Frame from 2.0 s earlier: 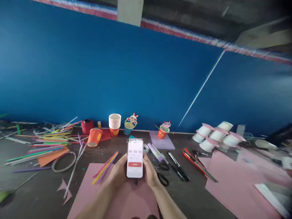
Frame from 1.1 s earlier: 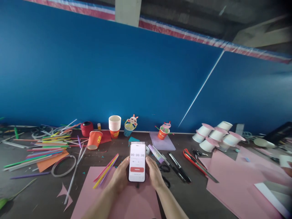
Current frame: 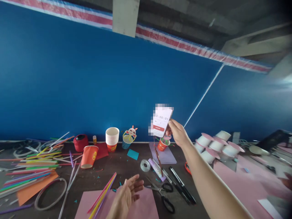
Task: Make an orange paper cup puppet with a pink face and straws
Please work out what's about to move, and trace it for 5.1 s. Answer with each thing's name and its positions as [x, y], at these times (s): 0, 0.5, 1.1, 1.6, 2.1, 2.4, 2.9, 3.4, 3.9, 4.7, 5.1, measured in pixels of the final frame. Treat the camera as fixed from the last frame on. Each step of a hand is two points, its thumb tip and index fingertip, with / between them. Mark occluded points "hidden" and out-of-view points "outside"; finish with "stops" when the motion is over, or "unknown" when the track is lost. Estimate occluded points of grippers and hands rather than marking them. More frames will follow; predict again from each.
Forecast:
smartphone with timer screen: [161, 121] [143, 136] stops
bunch of pink, yellow and purple straws: [103, 196] [103, 196] [103, 196] [103, 196] [103, 196] [103, 196] [103, 196] [109, 188] outside outside outside
pink paper face with blue ears: [119, 190] [119, 190] [119, 190] [119, 190] [119, 190] [119, 190] [119, 190] [127, 189] [130, 191] [132, 217] outside
left hand: [126, 178]/[138, 175] [128, 178]/[140, 178] [128, 180]/[140, 179] [138, 209]/outside outside outside outside [115, 182]/[115, 176] [121, 214]/[120, 209] outside outside
right hand: [168, 121]/[164, 123] [148, 135]/[145, 135] [148, 136]/[145, 136] [157, 169]/[154, 164] outside/[170, 215] outside [129, 197]/[132, 186] [133, 195]/[132, 183] [138, 191]/[135, 194] outside outside

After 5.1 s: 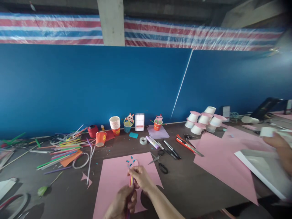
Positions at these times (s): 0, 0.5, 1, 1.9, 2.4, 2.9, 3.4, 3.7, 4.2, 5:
bunch of pink, yellow and purple straws: [130, 190] [131, 202] [120, 189] [121, 170] [127, 179] [127, 182] [129, 185] [130, 186] [128, 188] [129, 192]
left hand: [134, 181]/[137, 187] [136, 188]/[139, 195] [120, 173]/[125, 172] [126, 157]/[128, 162] [129, 165]/[130, 162] [129, 167]/[129, 165] [132, 167]/[133, 167] [132, 166]/[134, 167] [131, 166]/[132, 171] [132, 168]/[134, 172]
right hand: [128, 168]/[128, 175] [128, 179]/[128, 187] [136, 162]/[138, 155] [141, 158]/[141, 163] [142, 158]/[140, 160] [134, 160]/[133, 156] [132, 160]/[134, 163] [133, 160]/[135, 162] [132, 163]/[134, 166] [132, 164]/[135, 169]

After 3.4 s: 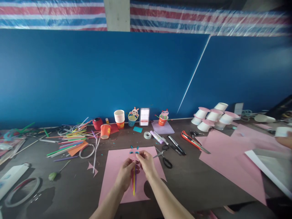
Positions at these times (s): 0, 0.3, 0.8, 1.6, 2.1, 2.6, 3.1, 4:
bunch of pink, yellow and purple straws: [134, 176] [135, 177] [133, 179] [134, 183] [133, 183] [134, 181] [133, 173] [116, 170]
pink paper face with blue ears: [134, 155] [136, 154] [136, 155] [137, 157] [135, 158] [135, 156] [136, 151] [136, 163]
left hand: [137, 160]/[137, 160] [137, 159]/[138, 160] [136, 158]/[137, 164] [137, 161]/[138, 165] [135, 160]/[138, 166] [137, 162]/[139, 166] [137, 168]/[136, 166] [117, 169]/[117, 162]
right hand: [136, 153]/[139, 156] [138, 153]/[139, 156] [136, 156]/[138, 159] [137, 157]/[140, 162] [134, 157]/[137, 162] [135, 155]/[138, 160] [136, 151]/[139, 158] [136, 166]/[134, 162]

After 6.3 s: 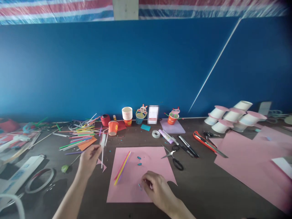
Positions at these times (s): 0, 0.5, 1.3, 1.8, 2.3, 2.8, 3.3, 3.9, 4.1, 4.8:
large thin roll of white tape: [103, 142] [153, 166] [151, 173] [156, 172] [150, 169] [148, 168] [146, 168] [143, 166] [143, 167] [137, 175]
left hand: [103, 149]/[103, 148] [151, 176]/[153, 176] [144, 170]/[148, 172] [157, 187]/[161, 185] [147, 169]/[149, 168] [152, 176]/[154, 175] [150, 180]/[153, 180] [145, 180]/[149, 179] [145, 181]/[149, 182] [138, 189]/[143, 193]
right hand: [144, 180]/[142, 185] [152, 174]/[153, 178] [160, 186]/[152, 186] [160, 173]/[159, 182] [156, 183]/[148, 181] [156, 172]/[150, 164] [157, 172]/[154, 175] [153, 180]/[155, 182] [155, 181]/[156, 186] [149, 192]/[143, 196]

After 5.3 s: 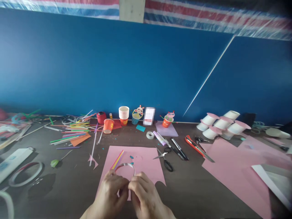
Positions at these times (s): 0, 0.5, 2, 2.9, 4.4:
large thin roll of white tape: [125, 173] [120, 169] [83, 141] stops
purple glue stick: [160, 139] [160, 139] [160, 139] [160, 139] [146, 156]
left hand: [126, 184]/[127, 193] [112, 168]/[115, 176] [137, 166]/[137, 164] [139, 172]/[139, 163] [141, 165]/[142, 167]
right hand: [136, 189]/[128, 192] [127, 198]/[117, 205] [142, 163]/[142, 168] [138, 159]/[138, 156] [143, 153]/[144, 160]

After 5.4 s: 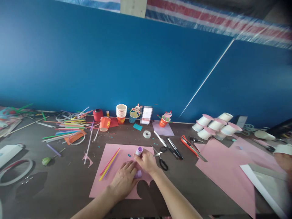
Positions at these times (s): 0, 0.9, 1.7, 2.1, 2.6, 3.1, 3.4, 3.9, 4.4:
pink paper face with blue ears: [133, 158] [133, 158] [133, 158] [136, 155] [134, 156] [133, 163] [131, 165] [132, 166] [132, 163]
purple glue stick: [139, 153] [140, 158] [153, 146] stops
left hand: [138, 179]/[139, 169] [132, 169]/[134, 167] [132, 169]/[132, 162] [131, 160]/[133, 153] [133, 159]/[130, 147] [134, 160]/[131, 167] [133, 163]/[133, 168] [134, 165]/[133, 171] [131, 163]/[134, 167]
right hand: [135, 154]/[137, 156] [140, 154]/[139, 156] [150, 143]/[151, 148] [139, 152]/[140, 147] [136, 155]/[138, 157] [136, 160]/[140, 167] [135, 162]/[138, 170] [135, 163]/[137, 172] [137, 166]/[135, 167]

